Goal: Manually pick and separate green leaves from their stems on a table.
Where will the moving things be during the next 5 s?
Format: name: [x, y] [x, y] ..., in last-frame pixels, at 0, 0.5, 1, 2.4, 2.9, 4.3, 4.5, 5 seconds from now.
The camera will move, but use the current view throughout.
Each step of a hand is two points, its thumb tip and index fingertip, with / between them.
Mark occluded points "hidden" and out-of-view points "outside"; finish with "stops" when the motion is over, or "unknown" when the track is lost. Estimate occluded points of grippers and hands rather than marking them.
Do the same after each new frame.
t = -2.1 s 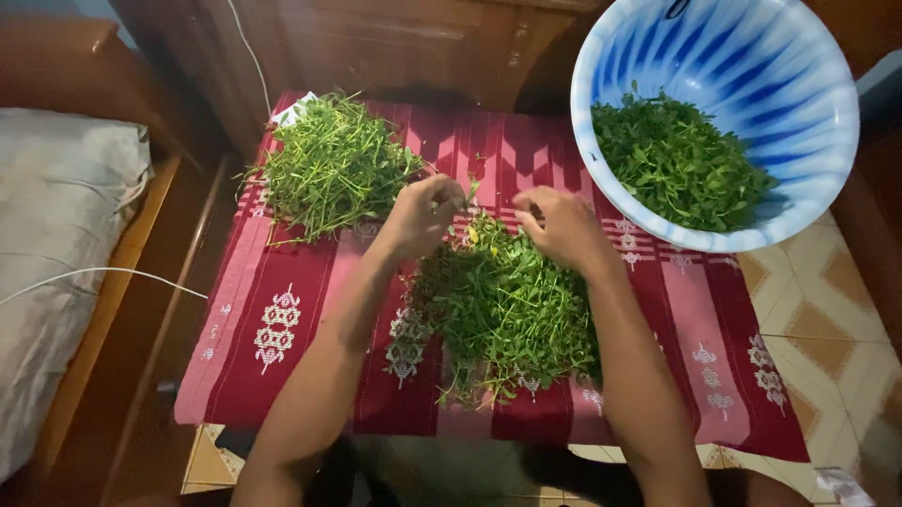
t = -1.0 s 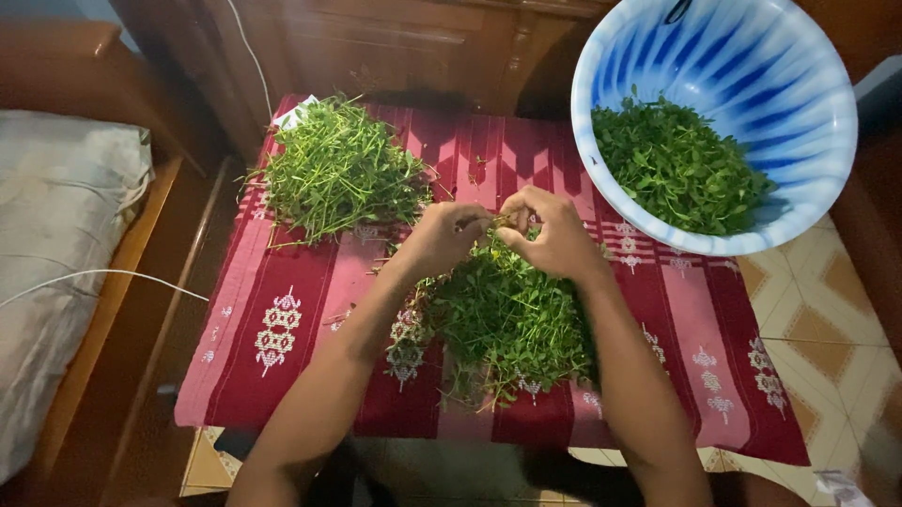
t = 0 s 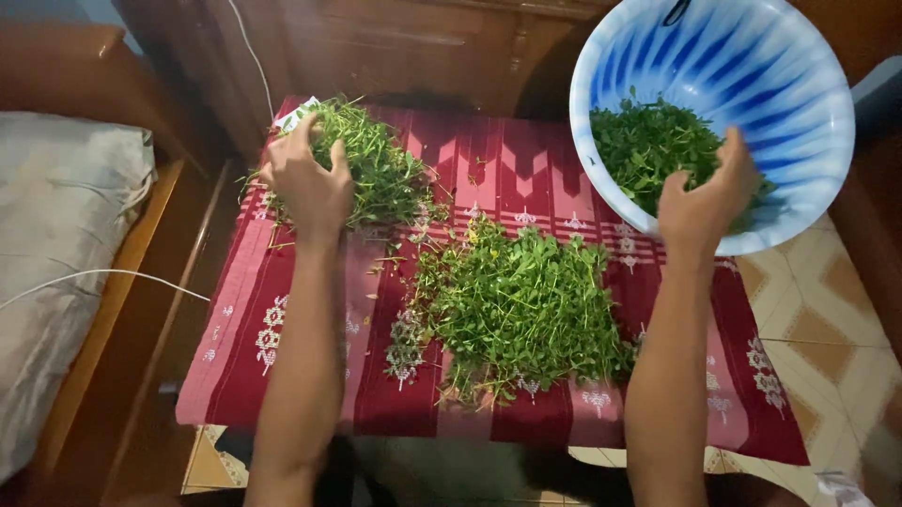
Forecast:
small leafy green sprig: hidden hidden hidden hidden hidden [499, 187] [496, 205] [491, 205]
left hand: [338, 143]/[319, 116] [470, 243]/[476, 234] [483, 226]/[486, 221] [396, 149]/[391, 110] [474, 211]/[491, 207] [474, 204]/[482, 210] [483, 212]/[486, 216] [479, 203]/[478, 205]
right hand: [686, 173]/[736, 128] [500, 236]/[497, 224] [498, 234]/[497, 221] [570, 203]/[559, 199] [537, 229]/[536, 223] [516, 216]/[517, 204] [515, 217]/[514, 208] [505, 236]/[504, 218]

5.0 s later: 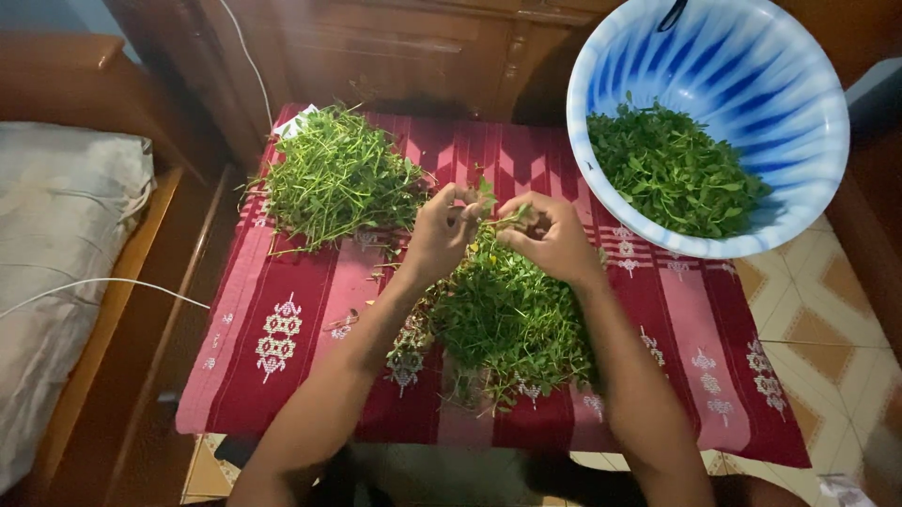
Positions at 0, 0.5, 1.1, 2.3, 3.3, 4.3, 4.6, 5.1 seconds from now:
small leafy green sprig: [490, 206] [488, 205] [489, 206] [494, 201] [498, 226] hidden hidden hidden
left hand: [478, 203]/[477, 206] [476, 203]/[475, 207] [474, 202]/[474, 209] [478, 207]/[479, 215] [489, 235]/[491, 239] [304, 135]/[307, 134] [332, 141]/[321, 131] [468, 211]/[463, 218]
right hand: [504, 236]/[503, 218] [503, 228]/[505, 227] [516, 233]/[510, 218] [529, 206]/[525, 206] [505, 225]/[505, 226] [682, 176]/[687, 171] [704, 170]/[716, 151] [503, 238]/[496, 225]

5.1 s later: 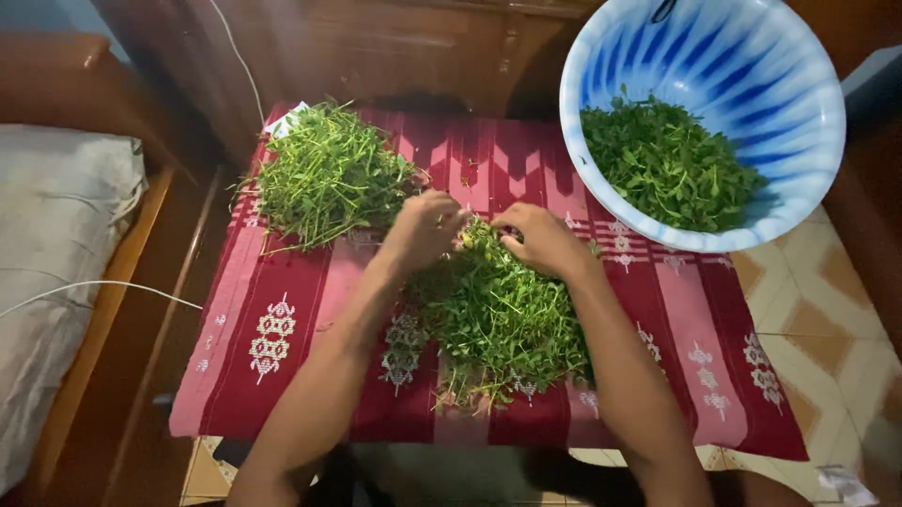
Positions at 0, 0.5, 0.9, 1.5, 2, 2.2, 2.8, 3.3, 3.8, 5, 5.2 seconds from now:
small leafy green sprig: hidden hidden hidden hidden hidden hidden hidden [460, 219] [467, 200] [467, 198] [474, 200]
left hand: [466, 212]/[462, 219] [474, 223]/[470, 223] [485, 224]/[493, 225] [481, 220]/[487, 225] [314, 155]/[305, 142] [289, 137]/[292, 128] [425, 205]/[427, 208] [443, 204]/[449, 215] [457, 211]/[471, 211] [464, 201]/[472, 205] [464, 205]/[474, 209]
right hand: [502, 239]/[494, 226] [498, 237]/[497, 230] [510, 223]/[509, 218] [507, 230]/[510, 236] [652, 174]/[652, 175] [639, 166]/[656, 140] [457, 264]/[452, 261] [485, 241]/[470, 228] [496, 225]/[484, 212] [504, 207]/[499, 204] [505, 210]/[504, 198]

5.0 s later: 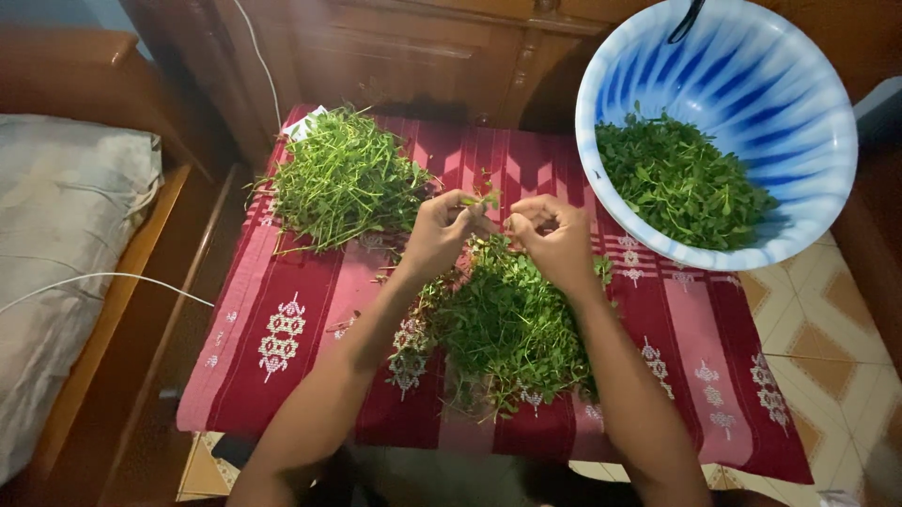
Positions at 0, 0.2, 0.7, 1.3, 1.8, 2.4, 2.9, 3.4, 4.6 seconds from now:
small leafy green sprig: [482, 203] [489, 205] [496, 219] hidden hidden hidden hidden hidden hidden
left hand: [479, 206]/[487, 210] [479, 209]/[488, 214] [490, 226]/[494, 230] [472, 201]/[478, 207] [343, 160]/[330, 148] [402, 162]/[412, 165] [430, 176]/[435, 170] [419, 164]/[407, 136] [487, 223]/[499, 216]
right hand: [519, 214]/[514, 210] [520, 217]/[519, 205] [502, 229]/[503, 216] [543, 205]/[544, 211] [678, 192]/[703, 172] [504, 237]/[499, 247] [458, 262]/[460, 263] [458, 290]/[439, 287] [503, 235]/[487, 224]

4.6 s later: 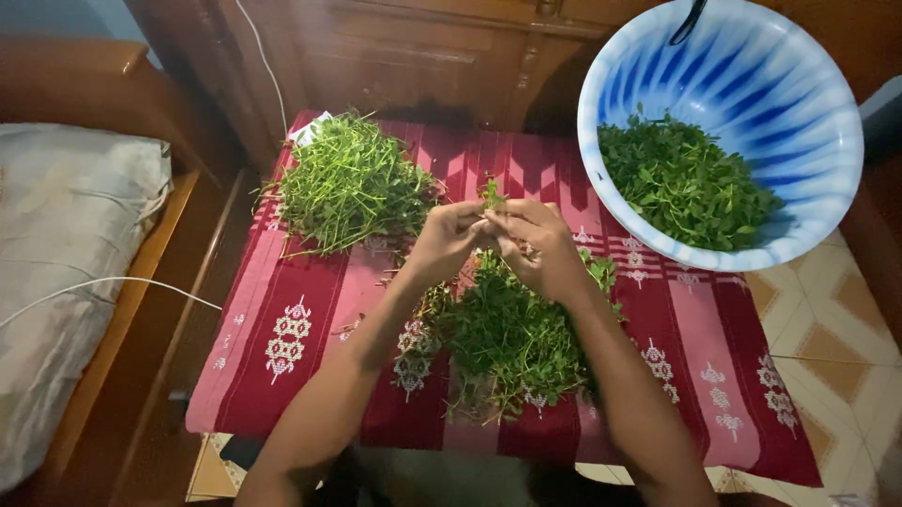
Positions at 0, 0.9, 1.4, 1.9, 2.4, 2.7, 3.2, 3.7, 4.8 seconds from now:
small leafy green sprig: [492, 197] [508, 221] [502, 219] [504, 218] [508, 229] [509, 246] [508, 251] hidden hidden
left hand: [491, 224]/[503, 216] [501, 234]/[502, 240] [491, 215]/[495, 220] [494, 221]/[498, 227] [493, 230]/[495, 239] [500, 246]/[502, 253] [501, 255]/[503, 262] [347, 150]/[348, 145] [387, 158]/[398, 161]
right hand: [506, 235]/[490, 224] [513, 223]/[509, 220] [515, 220]/[509, 212] [514, 222]/[517, 224] [520, 227]/[509, 218] [514, 239]/[510, 240] [510, 249]/[515, 264] [696, 179]/[696, 183] [452, 302]/[446, 288]

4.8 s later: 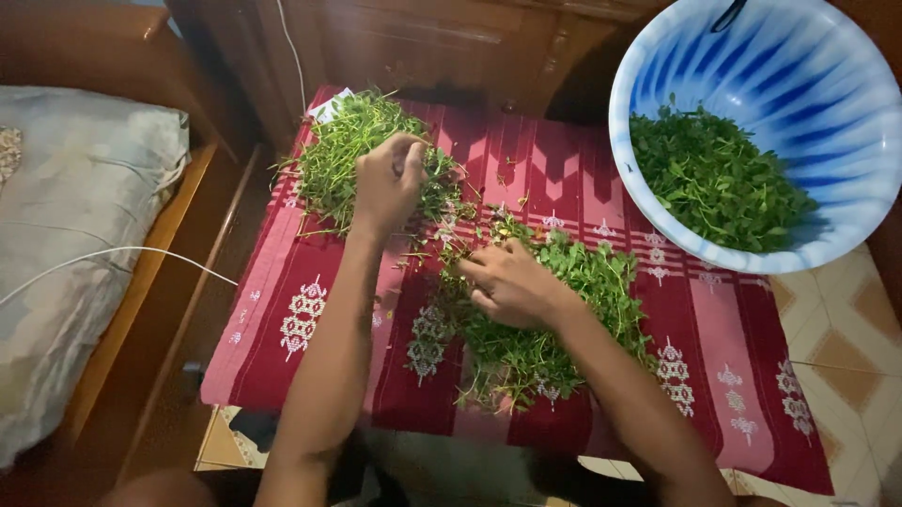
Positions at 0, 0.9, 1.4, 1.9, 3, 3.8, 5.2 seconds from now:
small leafy green sprig: hidden [477, 252] [518, 213] [521, 214] [527, 210] hidden hidden
left hand: [413, 141]/[424, 144] [442, 166]/[452, 171] [509, 223]/[518, 217] [507, 207]/[510, 209] [520, 218]/[517, 215] [435, 183]/[430, 180] [487, 205]/[489, 207]
right hand: [472, 292]/[465, 277] [497, 265]/[480, 264] [533, 233]/[514, 222] [540, 222]/[534, 199] [532, 223]/[539, 212] [726, 188]/[745, 164] [573, 203]/[573, 209]

